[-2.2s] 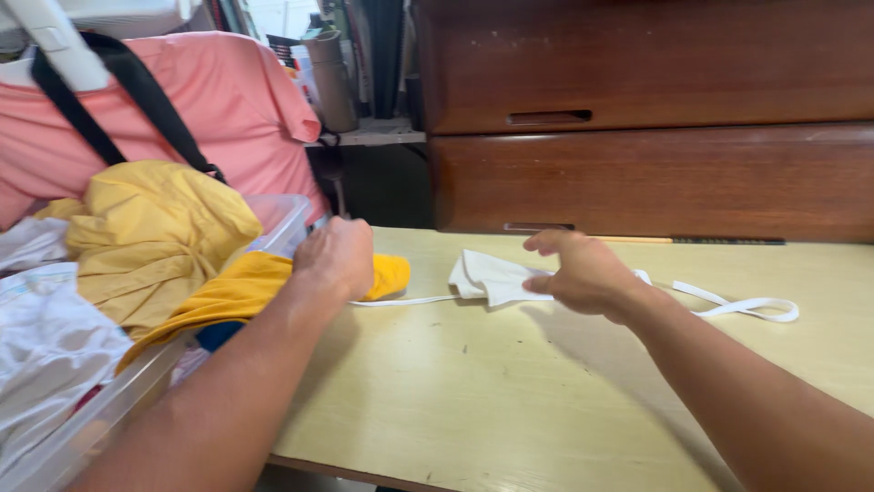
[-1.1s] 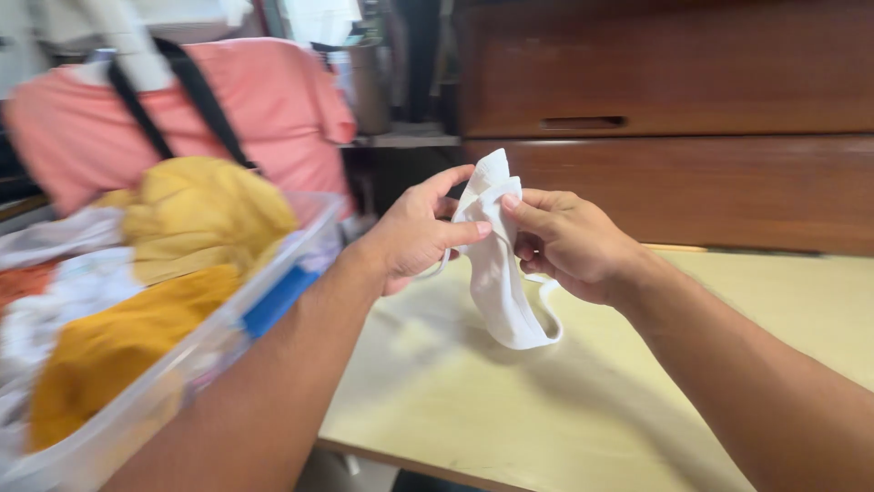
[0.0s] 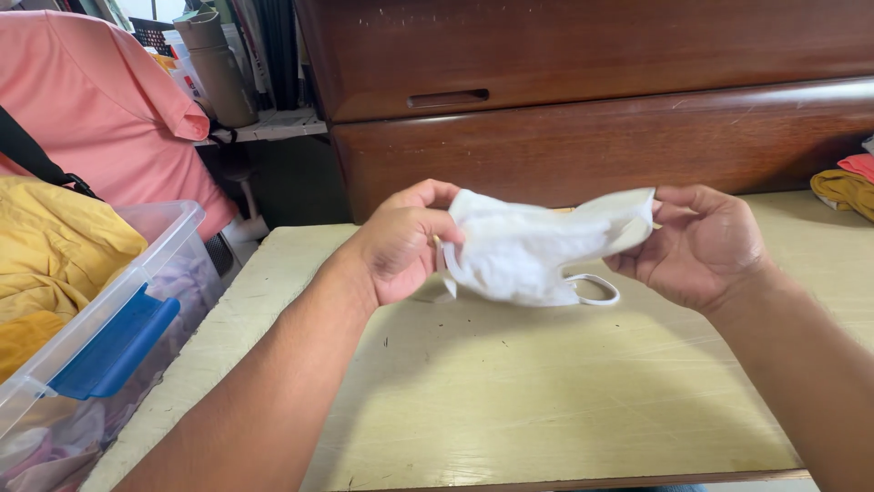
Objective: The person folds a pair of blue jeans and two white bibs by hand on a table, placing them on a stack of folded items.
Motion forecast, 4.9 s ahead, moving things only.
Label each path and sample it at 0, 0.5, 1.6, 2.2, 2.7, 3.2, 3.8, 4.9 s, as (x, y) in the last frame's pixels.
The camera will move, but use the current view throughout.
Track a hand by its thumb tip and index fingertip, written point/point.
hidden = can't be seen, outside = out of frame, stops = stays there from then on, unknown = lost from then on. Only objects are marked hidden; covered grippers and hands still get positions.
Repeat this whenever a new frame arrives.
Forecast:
white bib with tie strings: (535, 246) (519, 282) (534, 256) (488, 169) (554, 276) (543, 273) (533, 288) (549, 303)
left hand: (462, 230)/(472, 200) (499, 245)/(515, 216) (502, 253)/(492, 232) (341, 146)/(346, 133) (453, 312)/(435, 279) (386, 244)/(385, 247) (481, 345)/(487, 315) (495, 329)/(497, 329)
right hand: (663, 186)/(623, 193) (564, 256)/(535, 210) (537, 176)/(497, 158) (554, 157)/(533, 97) (605, 290)/(599, 239) (539, 302)/(543, 261) (566, 341)/(565, 307) (625, 345)/(601, 328)

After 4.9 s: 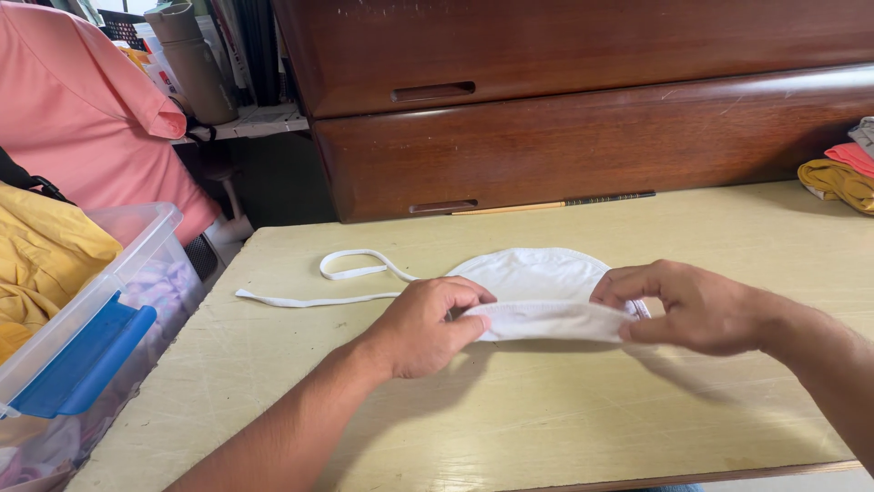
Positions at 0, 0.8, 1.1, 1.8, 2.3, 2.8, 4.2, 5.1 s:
white bib with tie strings: (539, 294) (540, 267) (538, 269) (539, 266) (537, 264) (559, 266) (550, 267) (576, 266)
left hand: (485, 321)/(487, 321) (462, 260)/(455, 254) (459, 265)/(454, 253) (431, 265)/(417, 263) (406, 280)/(404, 282) (407, 287)/(401, 290) (469, 251)/(471, 246) (500, 272)/(504, 275)
right hand: (616, 334)/(592, 317) (565, 237)/(581, 253) (558, 237)/(573, 251) (558, 243)/(580, 225) (490, 281)/(475, 256) (520, 284)/(507, 253) (579, 226)/(575, 244) (664, 248)/(666, 247)

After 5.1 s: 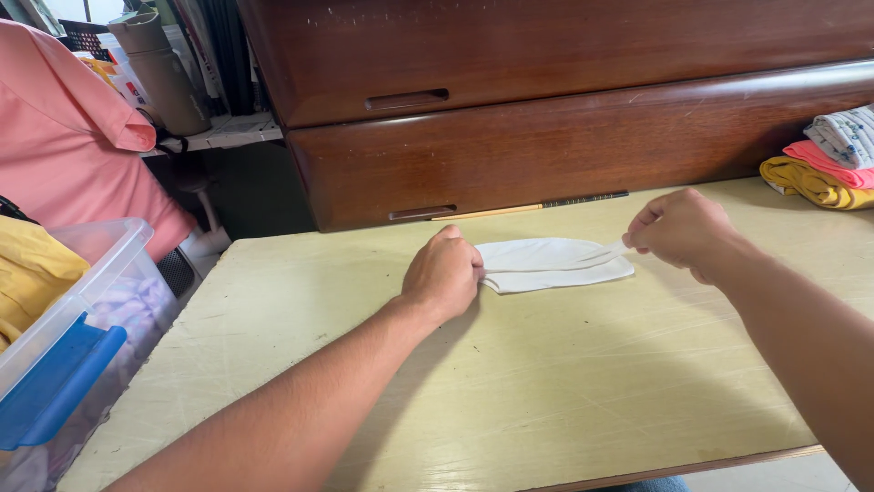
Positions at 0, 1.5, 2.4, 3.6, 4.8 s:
white bib with tie strings: (549, 264) (537, 266) (519, 281) stops
left hand: (474, 272)/(479, 275) (469, 283)/(479, 291) (494, 352)/(520, 335) (487, 284)/(480, 298) (482, 295)/(491, 299)
right hand: (631, 243)/(634, 241) (568, 257)/(563, 244) (551, 345)/(531, 309) (523, 279)/(524, 279) (529, 287)/(532, 280)

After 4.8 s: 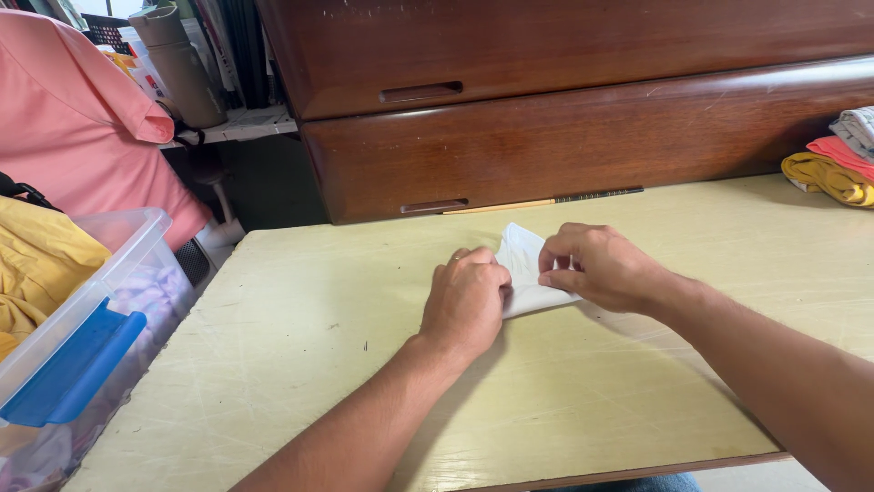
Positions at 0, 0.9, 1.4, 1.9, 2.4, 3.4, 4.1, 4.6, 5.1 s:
white bib with tie strings: (529, 276) (552, 274) (544, 262) (537, 269) (541, 271) (629, 273) (679, 272) (700, 262) outside
left hand: (497, 288)/(506, 292) (533, 299)/(516, 305) (518, 254)/(508, 281) (498, 272)/(502, 283) (514, 285)/(520, 272) (594, 308)/(573, 243) (650, 314)/(651, 297) (652, 309)/(667, 254) (740, 292)/(735, 237)
right hand: (544, 281)/(547, 274) (583, 265)/(572, 266) (558, 237)/(558, 241) (546, 236)/(553, 246) (545, 236)/(565, 225) (624, 311)/(631, 297) (683, 275)/(679, 243) (707, 270)/(688, 238) outside

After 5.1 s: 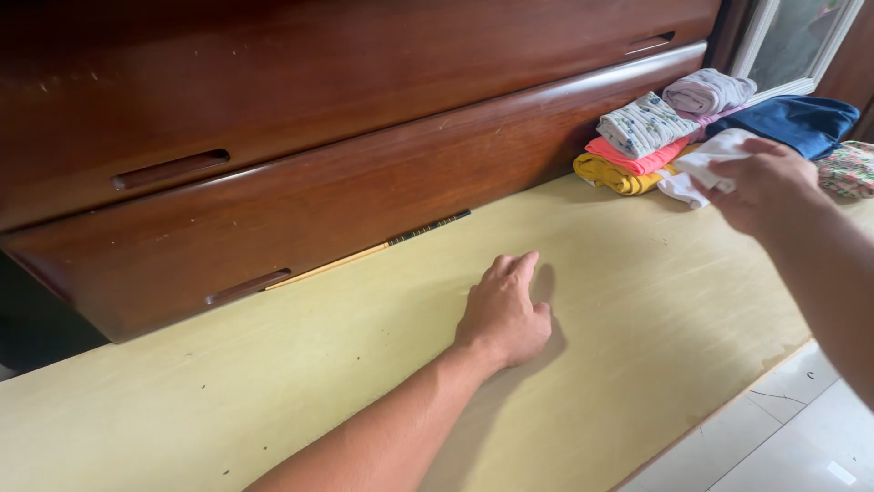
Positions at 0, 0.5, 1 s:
white bib with tie strings: (718, 161) (692, 176) (691, 170)
right hand: (717, 166)/(739, 138) (696, 157)/(711, 155) (660, 201)/(685, 171)

